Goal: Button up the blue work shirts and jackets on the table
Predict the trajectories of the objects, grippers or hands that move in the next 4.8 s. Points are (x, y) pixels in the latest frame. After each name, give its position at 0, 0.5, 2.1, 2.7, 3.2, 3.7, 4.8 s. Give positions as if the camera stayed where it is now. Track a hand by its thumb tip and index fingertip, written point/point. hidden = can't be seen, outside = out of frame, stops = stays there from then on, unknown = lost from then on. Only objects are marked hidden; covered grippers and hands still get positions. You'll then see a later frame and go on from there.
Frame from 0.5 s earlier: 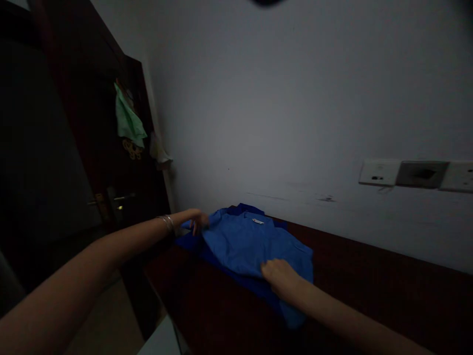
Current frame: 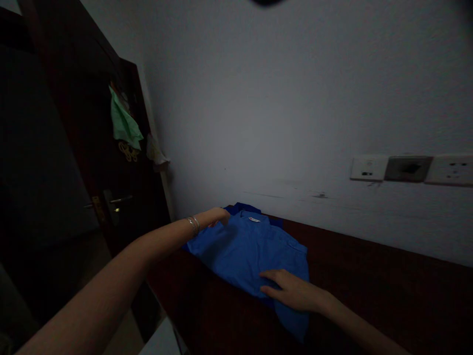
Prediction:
light blue work shirt with neon stripes: (250, 256) (241, 247) (249, 259) (248, 259) (247, 268) (247, 265) (258, 248)
right hand: (267, 291)/(261, 276) (327, 250)/(315, 250) (265, 295)/(257, 262) (250, 306)/(238, 291) (271, 227)/(267, 226) (265, 226)/(269, 223) (273, 174)/(273, 172)

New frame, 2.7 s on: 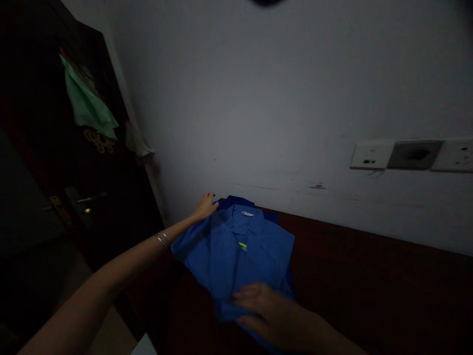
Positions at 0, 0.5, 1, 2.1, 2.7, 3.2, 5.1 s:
light blue work shirt with neon stripes: (240, 262) (239, 269) (240, 264) (252, 251) (251, 248) (254, 240) (246, 232)
right hand: (242, 327)/(229, 306) (266, 222)/(261, 221) (259, 220)/(263, 216) (268, 164)/(268, 162) (273, 159)/(273, 160) (277, 117)/(276, 123) (283, 121)/(297, 121)

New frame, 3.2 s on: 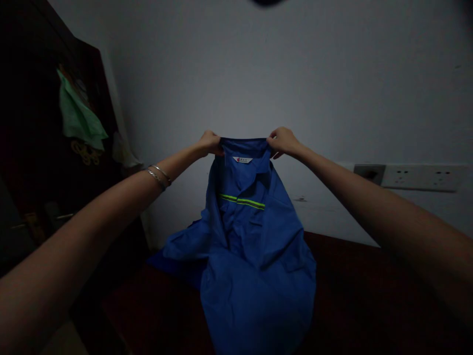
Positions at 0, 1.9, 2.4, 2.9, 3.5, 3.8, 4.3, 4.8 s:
light blue work shirt with neon stripes: (250, 251) (241, 244) (215, 240) (236, 270) (234, 289) (239, 291) (243, 290) (239, 280)
right hand: (267, 143)/(266, 147) (272, 145)/(282, 146) (259, 127)/(270, 128) (251, 180)/(252, 178) (257, 212)/(256, 211) (266, 241)/(261, 240) (267, 252)/(261, 250) (264, 231)/(260, 232)

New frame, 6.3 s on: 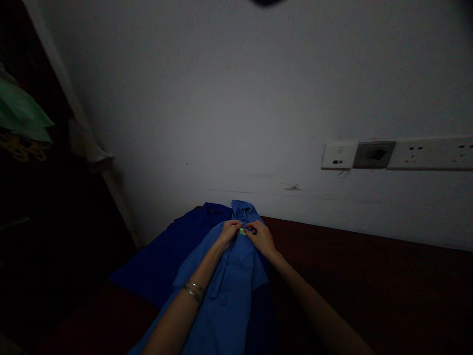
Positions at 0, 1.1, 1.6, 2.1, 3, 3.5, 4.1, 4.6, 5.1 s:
left hand: (243, 224)/(242, 228) (245, 225)/(244, 229) (246, 223)/(243, 229) (245, 222)/(244, 226) (238, 232)/(249, 225) (240, 228)/(242, 224) (247, 229)/(249, 233) (251, 235)/(247, 234) (248, 231)/(252, 232)

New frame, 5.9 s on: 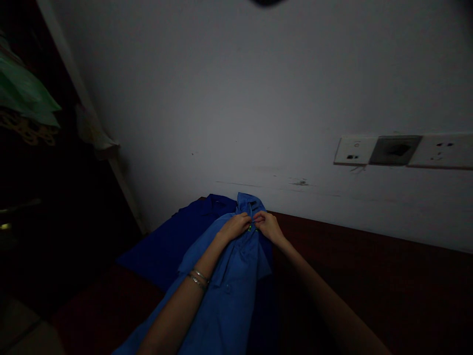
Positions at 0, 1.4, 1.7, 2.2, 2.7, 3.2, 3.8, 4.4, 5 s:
light blue work shirt with neon stripes: (225, 284) (223, 288) (221, 295) (218, 294) (218, 292) (215, 293) stops
left hand: (249, 225)/(250, 226) (243, 244)/(245, 247) (241, 241)/(240, 243) (238, 241)/(236, 242) (241, 238)/(238, 241) (240, 238)/(237, 238) (239, 238)/(237, 238) (238, 237)/(234, 245) (237, 235)/(236, 242)
right hand: (258, 224)/(253, 219) (259, 215)/(257, 213) (251, 224)/(247, 221) (243, 248)/(241, 247) (244, 247)/(243, 247) (244, 246)/(242, 245) (243, 248)/(241, 249) (244, 241)/(241, 244) (244, 241)/(242, 244)

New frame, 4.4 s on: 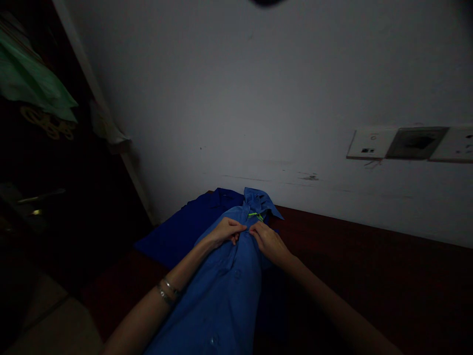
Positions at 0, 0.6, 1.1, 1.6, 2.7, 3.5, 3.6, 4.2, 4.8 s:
left hand: (247, 228)/(243, 235) (246, 226)/(245, 233) (247, 225)/(243, 233) (248, 223)/(246, 230) (249, 234)/(254, 230) (250, 237)/(251, 238) stops
right hand: (253, 232)/(250, 235) (252, 232)/(250, 234) (253, 233)/(250, 235) (252, 228)/(250, 222) (257, 238)/(254, 238) (252, 235)/(253, 235) (253, 237)/(253, 235) (256, 238)/(252, 237) (258, 232)/(255, 234)

